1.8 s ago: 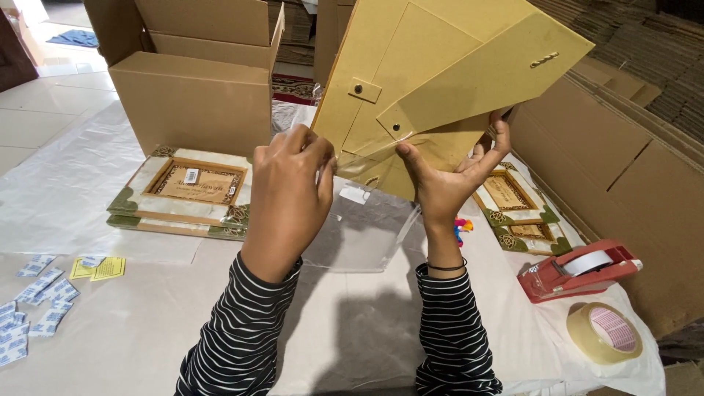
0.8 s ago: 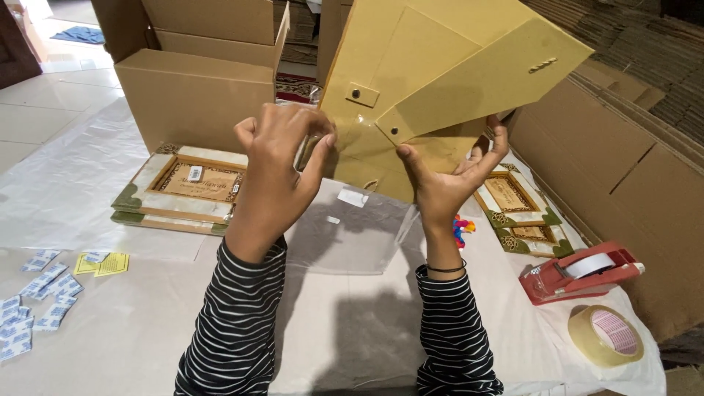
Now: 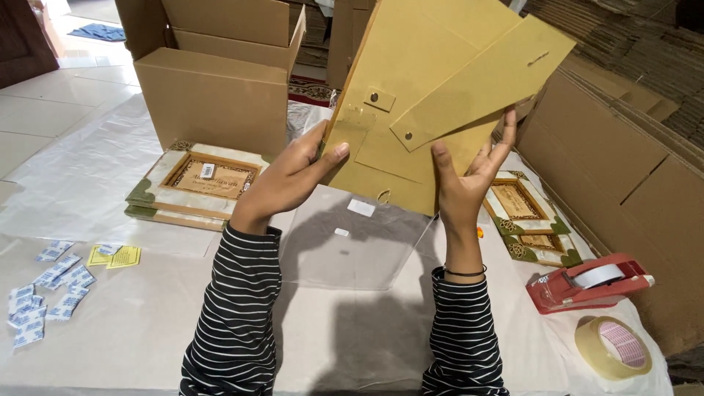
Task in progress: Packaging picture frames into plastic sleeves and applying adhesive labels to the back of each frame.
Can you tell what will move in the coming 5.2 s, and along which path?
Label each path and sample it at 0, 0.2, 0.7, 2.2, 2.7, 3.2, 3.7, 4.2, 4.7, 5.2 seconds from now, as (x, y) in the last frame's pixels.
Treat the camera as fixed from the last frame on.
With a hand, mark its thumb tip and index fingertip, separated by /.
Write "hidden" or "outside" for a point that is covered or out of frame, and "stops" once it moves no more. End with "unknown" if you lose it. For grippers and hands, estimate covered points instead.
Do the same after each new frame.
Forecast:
picture frame with yellow cardboard back: (427, 101) (431, 110) (430, 125) (427, 99) (426, 111) (408, 134) (401, 148) (399, 156) (398, 161) (390, 176)
clear plastic sleeve: (359, 215) (362, 221) (370, 230) (378, 199) (378, 203) (383, 198) (385, 188) stops
left hand: (349, 144)/(359, 143) (350, 150)/(362, 128) (348, 162)/(362, 148) (341, 127)/(347, 103) (346, 136)/(353, 109) (341, 128)/(351, 108) (338, 126)/(348, 107) (335, 118)/(347, 104) (337, 116)/(346, 102) (324, 122)/(332, 110)
right hand: (446, 138)/(523, 114) (475, 134)/(525, 108) (501, 138)/(535, 113) (490, 151)/(490, 141) (491, 145)/(490, 144) (493, 142)/(492, 141) (495, 145)/(491, 143) (502, 147)/(498, 145) (508, 143)/(505, 141) (489, 140)/(487, 139)

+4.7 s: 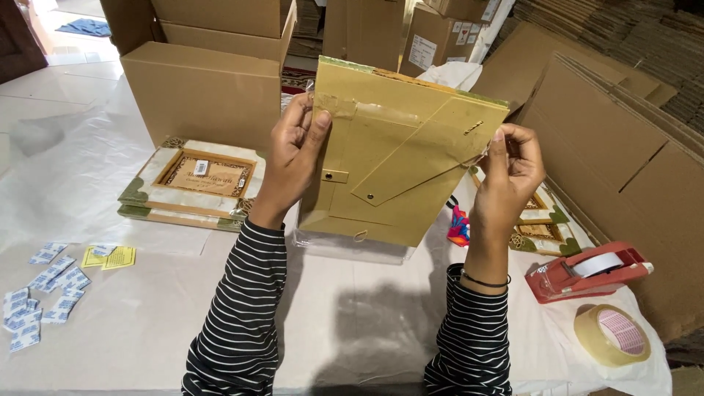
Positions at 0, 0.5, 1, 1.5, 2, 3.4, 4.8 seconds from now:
picture frame with yellow cardboard back: (391, 154) (383, 169) (378, 179) (374, 184) (369, 194) (371, 241) (363, 258)
clear plastic sleeve: (380, 180) (378, 180) (376, 183) (374, 182) (369, 192) (369, 243) (363, 258)
left hand: (325, 109)/(335, 94) (313, 116)/(322, 102) (319, 113)/(331, 103) (307, 110)/(319, 112) (311, 110)/(323, 121) (371, 223)/(378, 212) (372, 204)/(369, 207)
right hand: (502, 132)/(499, 131) (483, 130)/(481, 129) (477, 132)/(477, 133) (477, 133)/(478, 133) (429, 218)/(434, 140) (400, 225)/(391, 210) (396, 211)/(389, 212)

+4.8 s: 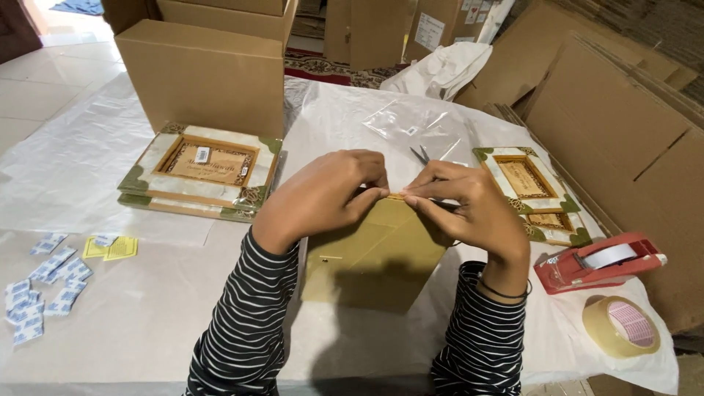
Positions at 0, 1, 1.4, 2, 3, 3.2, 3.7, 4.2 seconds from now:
picture frame with yellow cardboard back: (371, 251) (387, 272) (385, 271) (385, 278) stops
clear plastic sleeve: (371, 251) (387, 272) (385, 271) (385, 278) stops
yellow label with silica gel packet: (121, 249) (121, 249) (121, 249) (121, 249) (105, 281) (109, 281) (118, 267) (443, 292)
left hand: (380, 193)/(377, 196) (238, 266)/(236, 244) (65, 291)/(42, 279) (74, 296)/(63, 291) (79, 291)/(73, 287) (77, 292)/(71, 288) (56, 290)/(66, 282) (123, 289)/(112, 272)
right hand: (406, 202)/(399, 202) (458, 298)/(457, 299) (407, 315)/(403, 319) (104, 310)/(101, 270) (102, 305)/(96, 288) (105, 294)/(107, 285) (117, 274)/(129, 277) (456, 304)/(457, 305)

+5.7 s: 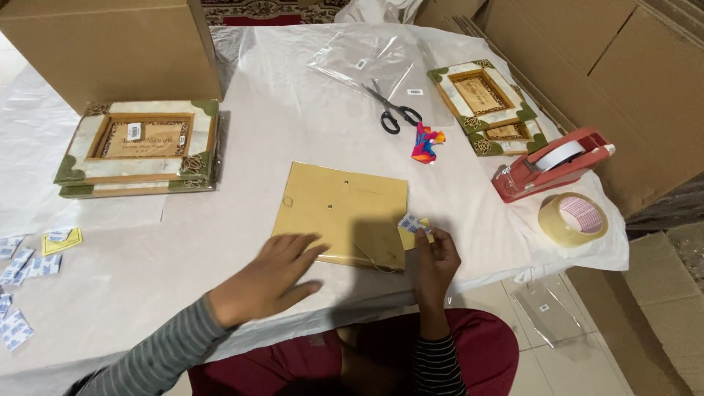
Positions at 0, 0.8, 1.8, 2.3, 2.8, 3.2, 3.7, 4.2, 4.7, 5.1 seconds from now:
picture frame with yellow cardboard back: (342, 216) (335, 223) (290, 239) (289, 242) (289, 242) (288, 242) (287, 242) (291, 242) (317, 236) (323, 227)
clear plastic sleeve: (342, 216) (335, 223) (292, 241) (291, 244) (291, 244) (290, 244) (290, 244) (292, 244) (317, 238) (323, 229)
yellow label with silica gel packet: (412, 229) (427, 232) (412, 237) (382, 259) (339, 292) (314, 263) (324, 268) stops
left hand: (320, 289)/(325, 250) (316, 278)/(326, 260) (337, 308)/(328, 287) (327, 302)/(329, 299) (322, 297)/(326, 292) (319, 300)/(327, 297) (329, 308)/(331, 303) (325, 324)/(337, 307) (320, 319)/(335, 302) (284, 295)/(298, 283)
right hand: (420, 231)/(424, 231) (440, 236)/(458, 235) (432, 236)/(445, 233) (401, 294)/(399, 295) (357, 303)/(353, 303) (345, 277)/(340, 274) (373, 279)/(383, 254) (360, 269)/(358, 237) (371, 275)/(383, 244) (349, 289)/(365, 260)

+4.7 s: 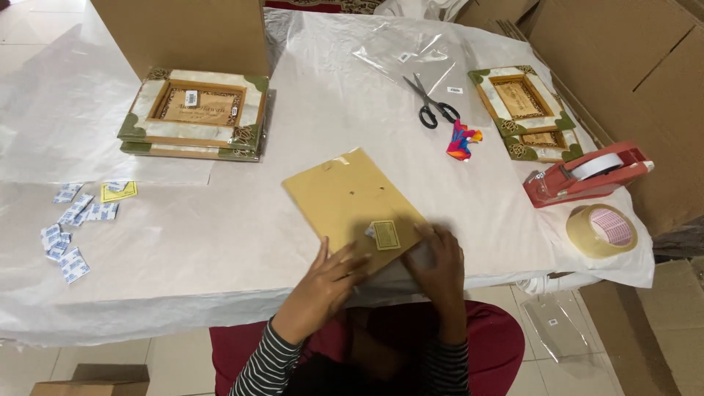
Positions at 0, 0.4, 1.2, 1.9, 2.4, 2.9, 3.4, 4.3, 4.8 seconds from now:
picture frame with yellow cardboard back: (355, 212) (363, 204) (371, 203) (374, 234) (378, 263) (362, 232) (353, 216) (353, 214) (351, 221)
clear plastic sleeve: (355, 215) (363, 206) (371, 205) (374, 234) (378, 263) (362, 232) (353, 218) (353, 215) (351, 223)
left hand: (355, 288)/(372, 273) (323, 262)/(338, 252) (337, 265)/(347, 254) (345, 295)/(347, 283) (357, 313)/(361, 307) (352, 290)/(352, 291) (338, 275)/(338, 270) (338, 278)/(341, 277) (335, 287)/(339, 288)
right hand: (402, 256)/(416, 228) (382, 266)/(400, 239) (399, 264)/(399, 238) (419, 270)/(426, 266) (424, 286)/(427, 298) (401, 282)/(399, 287) (378, 271)/(376, 268) (368, 277)/(365, 269) (369, 283)/(365, 281)

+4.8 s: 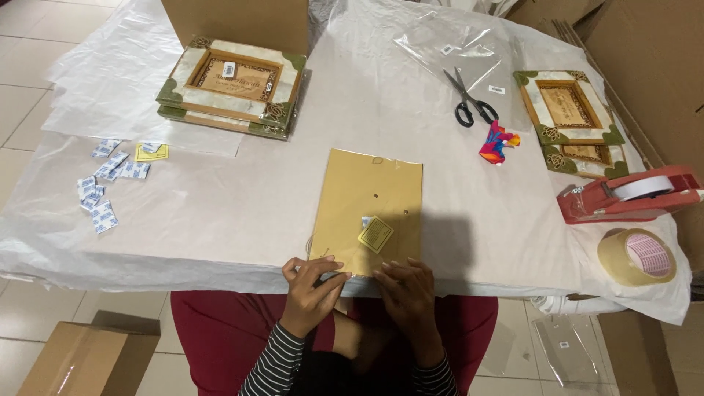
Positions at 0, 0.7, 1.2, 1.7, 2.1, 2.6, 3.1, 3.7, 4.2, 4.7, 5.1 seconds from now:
picture frame with yellow cardboard back: (370, 213) (375, 208) (367, 189) (367, 189) (366, 189) (368, 189) (371, 188) (365, 193) stops
clear plastic sleeve: (370, 215) (375, 208) (367, 190) (367, 190) (366, 190) (368, 190) (371, 188) (365, 193) stops
left hand: (345, 276)/(348, 277) (347, 242)/(361, 253) (349, 247)/(349, 252) (348, 248)/(347, 251) (349, 249)/(347, 250) (369, 263)/(359, 235) (364, 250)/(361, 239) (358, 252)/(354, 240) (359, 250)/(354, 241) (349, 252)/(343, 242) (352, 252)/(344, 242)
right hand: (380, 277)/(376, 275) (404, 259)/(393, 259) (380, 249)/(384, 254) (376, 250)/(381, 253) (374, 247)/(385, 233) (375, 248)/(380, 238) (402, 250)/(413, 226) (616, 186)/(600, 195) (624, 180)/(607, 188) (605, 183)/(593, 190) (601, 187)/(587, 196)

